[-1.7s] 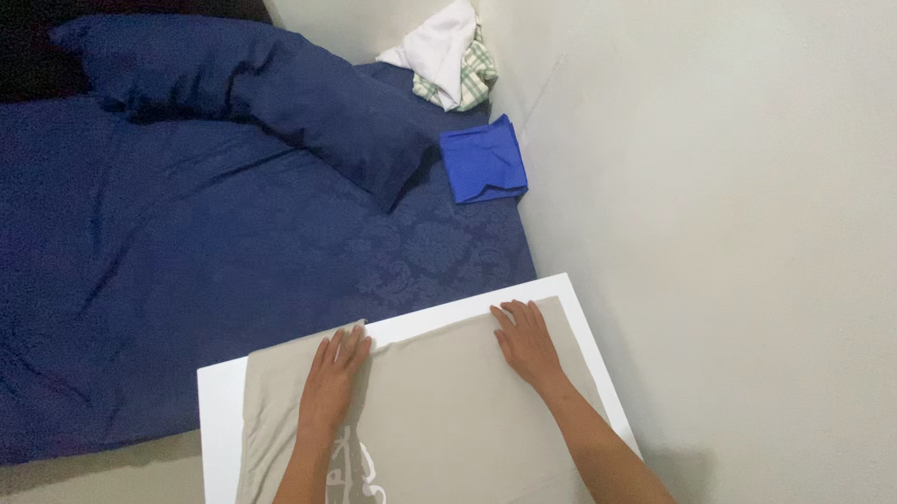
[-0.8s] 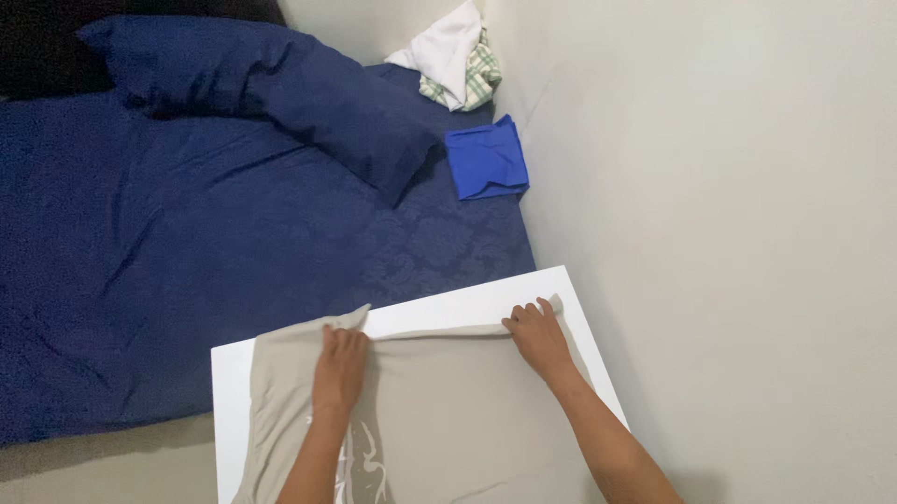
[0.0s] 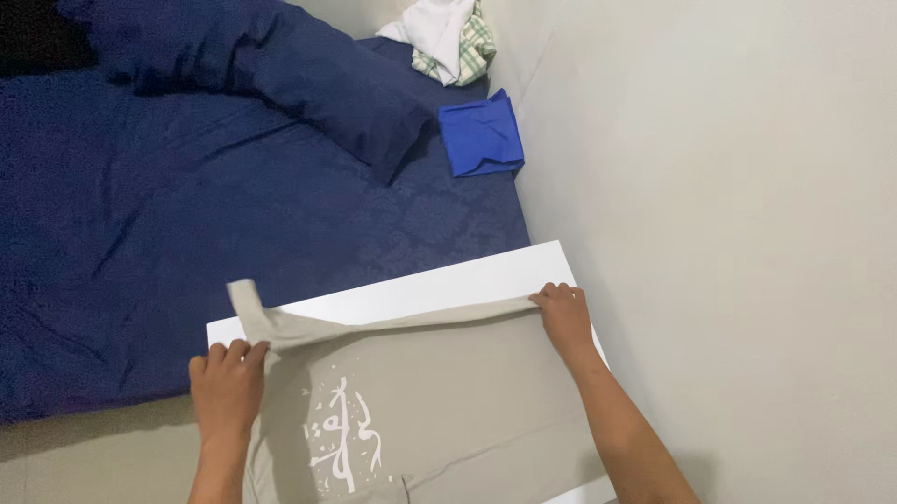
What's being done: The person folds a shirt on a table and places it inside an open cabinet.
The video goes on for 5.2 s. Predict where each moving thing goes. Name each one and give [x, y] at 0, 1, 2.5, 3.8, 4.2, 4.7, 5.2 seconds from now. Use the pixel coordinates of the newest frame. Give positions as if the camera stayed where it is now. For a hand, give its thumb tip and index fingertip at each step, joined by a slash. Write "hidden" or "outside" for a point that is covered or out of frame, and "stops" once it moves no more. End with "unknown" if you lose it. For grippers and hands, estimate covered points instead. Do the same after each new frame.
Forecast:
beige T-shirt: [435, 409] [407, 408] [410, 416] [397, 408] [408, 406] stops
left hand: [257, 357]/[262, 345] [295, 415]/[311, 391] [251, 378]/[235, 381] [251, 375]/[213, 360] [377, 370]/[375, 339] [372, 366]/[378, 351] [354, 377]/[352, 354]
right hand: [547, 305]/[532, 300] [523, 322]/[517, 316] [543, 314]/[559, 306] [529, 316]/[547, 297] [460, 337]/[464, 302] [457, 344]/[457, 333] [460, 350]/[459, 339]

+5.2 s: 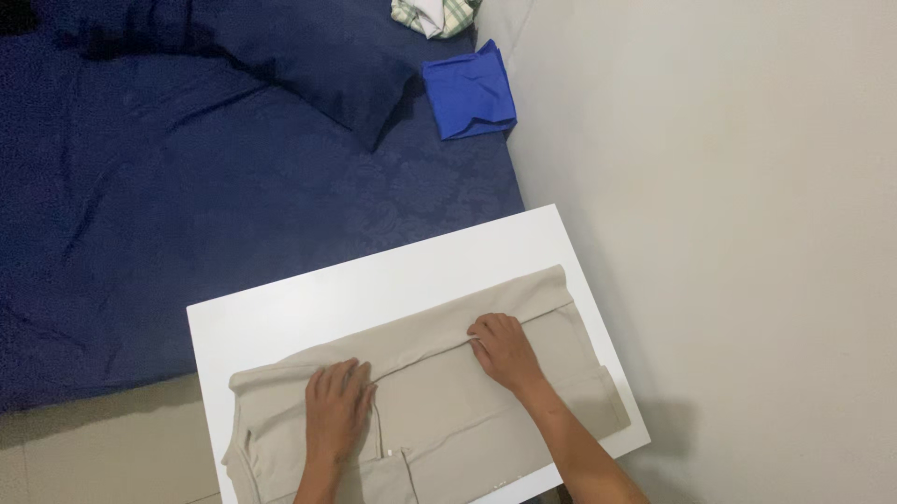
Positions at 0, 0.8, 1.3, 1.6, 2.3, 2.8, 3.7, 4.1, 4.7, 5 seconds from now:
beige T-shirt: [432, 403] [429, 406] [427, 397] [434, 395] [436, 432] [436, 435] [437, 434] [435, 426] [433, 436] [437, 443]
left hand: [370, 387]/[364, 365] [375, 403]/[355, 385] [367, 406]/[358, 404] [317, 398]/[310, 395] [259, 410]/[233, 394] [258, 417]/[244, 395] [266, 402]/[262, 404] [264, 406]/[259, 409] [315, 406]/[293, 387] [386, 420]/[372, 384]
right hand: [474, 344]/[472, 333] [544, 311]/[544, 306] [545, 307]/[544, 302] [528, 321]/[523, 309] [384, 463]/[362, 457] [364, 456]/[358, 446] [386, 479]/[371, 482] [391, 477]/[372, 482] [424, 442]/[397, 425] [450, 392]/[441, 374]

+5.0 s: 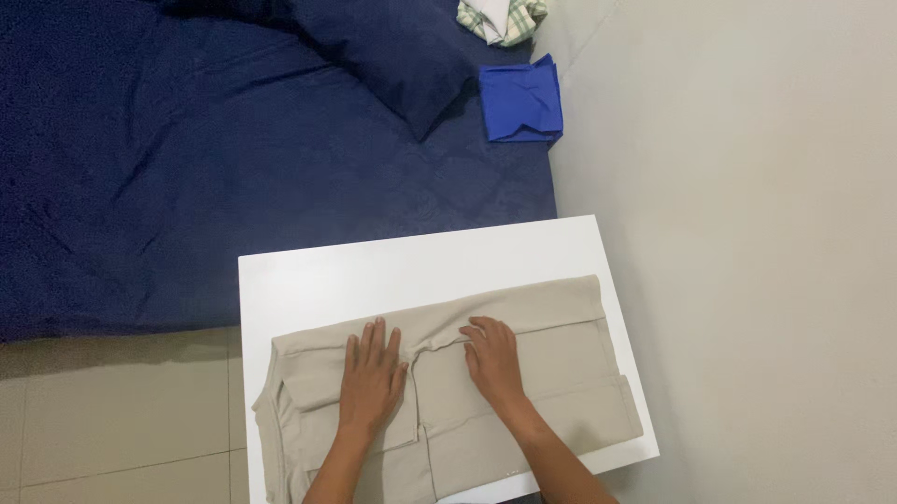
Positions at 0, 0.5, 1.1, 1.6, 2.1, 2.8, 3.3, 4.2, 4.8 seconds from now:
beige T-shirt: [451, 392] [452, 390] [446, 383] [442, 388] [461, 385] [471, 391] [463, 390] [419, 357] [439, 369]
left hand: [405, 365]/[395, 329] [401, 366]/[392, 329] [392, 368]/[388, 338] [399, 386]/[383, 338] [366, 413]/[355, 373] [357, 439]/[357, 419] [351, 471]/[345, 424] [284, 415]/[286, 389] [296, 351]/[297, 319]
right hand: [469, 348]/[464, 329] [469, 343]/[470, 335] [525, 323]/[534, 295] [537, 329]/[550, 293] [492, 364]/[483, 329] [430, 436]/[407, 412] [423, 430]/[399, 415] [367, 380]/[366, 372] [391, 396]/[392, 383]

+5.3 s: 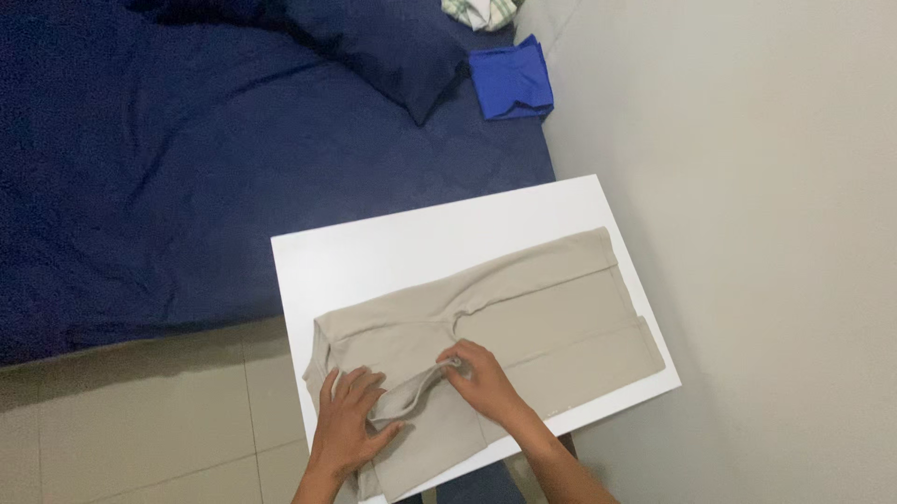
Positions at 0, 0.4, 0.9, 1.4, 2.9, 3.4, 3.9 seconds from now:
beige T-shirt: [484, 353] [495, 355] [506, 338] [511, 342] [490, 376] [482, 379] [482, 376]
left hand: [395, 425]/[385, 388] [372, 370]/[362, 365] [364, 319]/[354, 314] [372, 323]/[355, 303] [426, 380]/[422, 366] [403, 394]/[397, 382] [388, 412]/[389, 395]
right hand: [444, 368]/[442, 362] [444, 335]/[441, 325] [434, 295]/[436, 279] [447, 294]/[452, 273] [561, 298]/[555, 282] [582, 279]/[581, 273] [592, 283]/[592, 281]

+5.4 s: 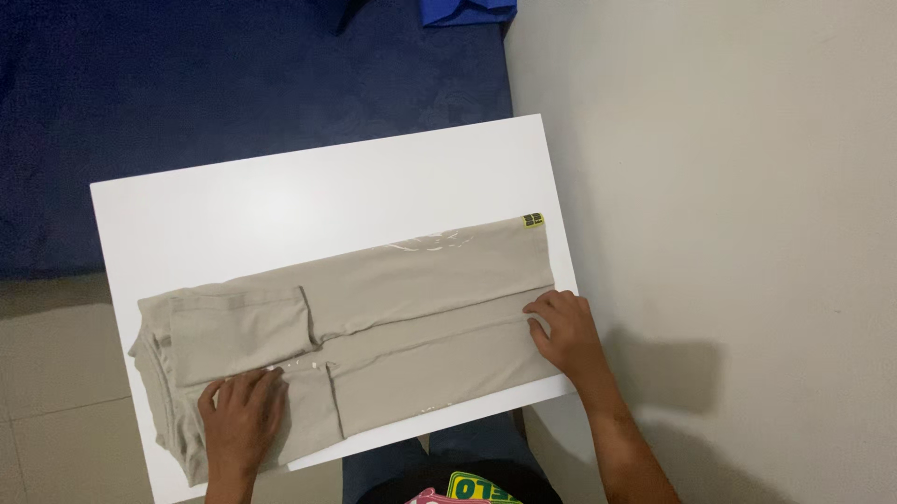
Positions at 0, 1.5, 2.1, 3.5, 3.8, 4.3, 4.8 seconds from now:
beige T-shirt: [362, 353] [360, 361] [333, 369] [342, 319] stops
left hand: [281, 392]/[274, 372] [248, 386]/[258, 363] [385, 358]/[371, 321] [378, 283]/[362, 245] [379, 278]/[359, 241] [377, 275]/[356, 238] [430, 307]/[417, 265]
right hand: [533, 321]/[527, 311] [534, 305]/[536, 298] [388, 357]/[387, 316] [380, 274]/[376, 233] [407, 258]/[402, 215] [486, 226]/[487, 186] [438, 294]/[448, 246]

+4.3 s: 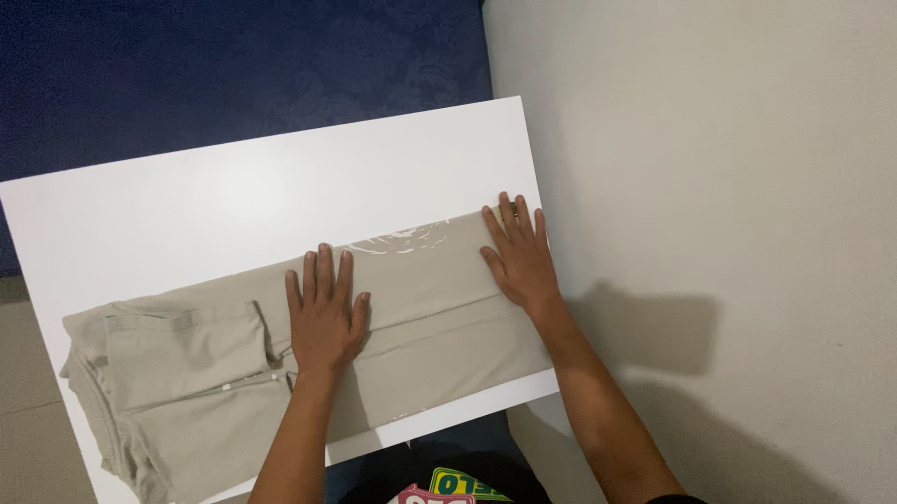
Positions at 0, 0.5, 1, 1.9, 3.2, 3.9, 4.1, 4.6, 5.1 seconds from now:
beige T-shirt: [322, 350] [322, 350] [322, 350] [322, 350] [352, 317] [361, 329] [362, 332] [375, 328] [375, 328]
left hand: [364, 294]/[344, 254] [419, 331]/[408, 286] [428, 333]/[427, 294] [311, 355]/[283, 316] [210, 298]/[186, 279] [211, 284]/[191, 281] [202, 283]/[161, 249] [270, 321]/[261, 280] [230, 345]/[206, 305]
right hand: [482, 248]/[485, 207] [429, 319]/[443, 269] [473, 319]/[476, 279] [437, 303]/[449, 257] [314, 268]/[326, 270] [304, 255]/[319, 255] [311, 260]/[327, 244] [257, 318]/[259, 273] [347, 304]/[352, 266]

